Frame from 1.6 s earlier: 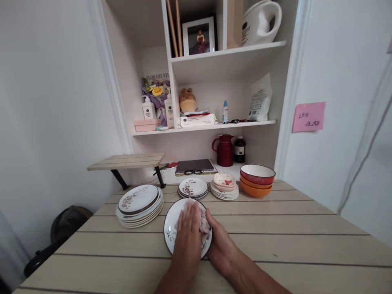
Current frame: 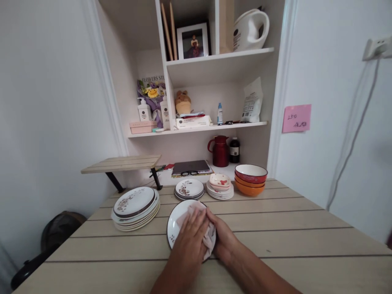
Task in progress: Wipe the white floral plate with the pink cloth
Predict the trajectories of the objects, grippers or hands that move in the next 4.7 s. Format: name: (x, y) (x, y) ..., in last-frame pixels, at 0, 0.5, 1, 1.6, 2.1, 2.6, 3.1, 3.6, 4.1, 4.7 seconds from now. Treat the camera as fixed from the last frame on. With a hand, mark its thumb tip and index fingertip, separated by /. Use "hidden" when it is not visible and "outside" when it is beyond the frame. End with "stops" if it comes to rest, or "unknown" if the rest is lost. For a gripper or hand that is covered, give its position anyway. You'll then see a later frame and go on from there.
white floral plate with dark rim: (190, 230) (198, 227) (192, 236) (201, 225) (208, 215) (198, 225) (200, 237) (190, 227) (200, 236) (202, 240)
pink cloth: (203, 229) (189, 219) (180, 217) (189, 220) (200, 216) (206, 228) (207, 238) (193, 229) (199, 217) (198, 214)
left hand: (201, 242)/(210, 219) (181, 228)/(188, 207) (177, 219)/(174, 202) (188, 226)/(190, 211) (168, 213)/(169, 198) (175, 216)/(194, 210) (183, 219)/(200, 217) (174, 217)/(190, 213) (182, 220)/(197, 218) (185, 220)/(200, 220)
right hand: (205, 209)/(193, 215) (209, 206)/(196, 209) (200, 214)/(191, 220) (212, 208)/(202, 210) (219, 205)/(209, 204) (209, 207)/(197, 213) (207, 209)/(205, 209) (205, 214)/(202, 200) (209, 227)/(204, 217) (208, 224)/(199, 214)

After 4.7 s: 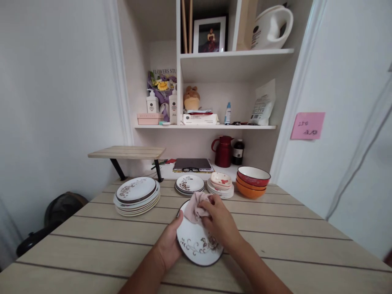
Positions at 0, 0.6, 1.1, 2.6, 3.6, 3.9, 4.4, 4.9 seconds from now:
white floral plate with dark rim: (200, 232) (197, 228) (196, 225) (196, 227) (201, 232) (203, 238) (203, 235) (181, 209)
pink cloth: (197, 207) (195, 209) (185, 230) (204, 219) (181, 203) (195, 204) (206, 203) (203, 210)
left hand: (184, 211)/(199, 213) (183, 211)/(197, 212) (181, 210)/(194, 210) (181, 210)/(195, 210) (185, 212)/(196, 209) (194, 225)/(196, 213) (190, 219)/(194, 211) (174, 207)/(176, 202)
right hand: (207, 218)/(198, 208) (205, 218)/(197, 209) (197, 242)/(187, 231) (216, 227)/(207, 215) (186, 219)/(177, 204) (195, 207)/(197, 199) (206, 207)/(206, 201) (197, 216)/(198, 209)

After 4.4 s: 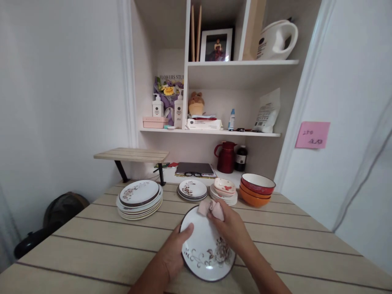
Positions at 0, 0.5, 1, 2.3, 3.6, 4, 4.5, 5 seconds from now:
white floral plate with dark rim: (207, 243) (184, 214) (206, 215) (211, 251) (199, 231) (194, 226) stops
pink cloth: (211, 209) (207, 217) (226, 207) (218, 212) (217, 207) (203, 227) (204, 225) (204, 230)
left hand: (194, 225)/(198, 217) (178, 212)/(179, 207) (190, 219)/(189, 203) (194, 224)/(198, 211) (185, 216)/(181, 206) (181, 214)/(179, 206) stops
right hand: (211, 214)/(210, 207) (201, 223)/(201, 215) (219, 211)/(219, 202) (213, 217)/(210, 208) (224, 215)/(216, 201) (209, 231)/(204, 215) (223, 205)/(221, 199) (207, 220)/(205, 222)

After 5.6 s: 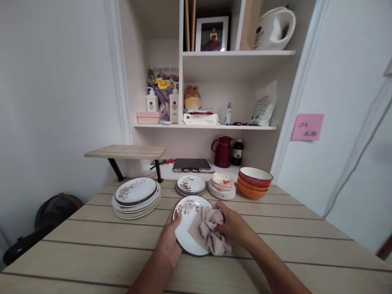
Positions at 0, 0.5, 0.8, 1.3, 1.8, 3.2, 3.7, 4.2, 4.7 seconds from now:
white floral plate with dark rim: (194, 225) (196, 226) (197, 227) (201, 231) (201, 230) (201, 232) (197, 228) stops
pink cloth: (209, 229) (212, 212) (205, 210) (206, 206) (209, 204) (203, 221) (193, 221) (198, 233) (210, 228)
left hand: (182, 212)/(180, 203) (184, 212)/(180, 204) (184, 213)/(181, 203) (189, 214)/(185, 202) (188, 213)/(184, 202) (188, 214)/(193, 210) (186, 212)/(190, 208) stops
right hand: (218, 230)/(214, 215) (221, 212)/(213, 202) (211, 216)/(205, 205) (205, 212)/(207, 203) (218, 210)/(209, 199) (214, 219)/(200, 212) (196, 236)/(190, 218) (209, 242)/(192, 234) (219, 235)/(208, 232)

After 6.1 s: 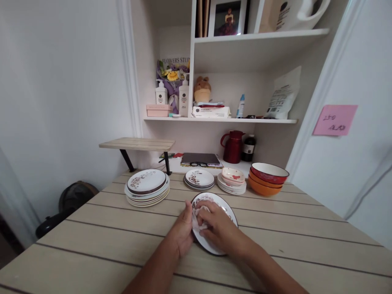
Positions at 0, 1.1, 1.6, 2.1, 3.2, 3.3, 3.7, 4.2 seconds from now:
pink cloth: (202, 217) (219, 212) (210, 201) (207, 222) (224, 217) (225, 233) (206, 200) (208, 229)
left hand: (191, 200)/(208, 201) (204, 207)/(204, 200) (194, 201)/(209, 204) (194, 200)/(208, 203) (197, 203)/(203, 200) (195, 202)/(201, 200) (191, 200)/(206, 202) (193, 199)/(208, 203)
right hand: (206, 232)/(200, 229) (225, 215)/(221, 211) (216, 209)/(207, 203) (217, 229)/(206, 221) (226, 224)/(221, 212) (228, 243)/(220, 229) (214, 210)/(204, 198) (217, 236)/(204, 224)

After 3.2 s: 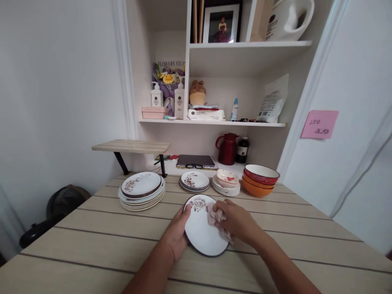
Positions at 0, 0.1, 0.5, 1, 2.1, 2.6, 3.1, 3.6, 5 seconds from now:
pink cloth: (219, 219) (220, 235) (201, 202) (203, 231) (207, 208) (196, 211) (211, 235) (196, 208) (211, 209)
left hand: (192, 205)/(198, 202) (190, 205)/(196, 202) (186, 202)/(201, 204) (188, 202)/(203, 206) (187, 202)/(204, 207) (186, 201)/(203, 205) (191, 204)/(202, 203) (191, 203)/(199, 201) (190, 203)/(202, 207)
right hand: (221, 226)/(216, 214) (222, 245)/(215, 231) (208, 212)/(199, 201) (212, 238)/(199, 226) (216, 209)/(207, 200) (205, 221)/(191, 209) (228, 235)/(205, 228) (205, 222)/(192, 206) (219, 214)/(210, 204)

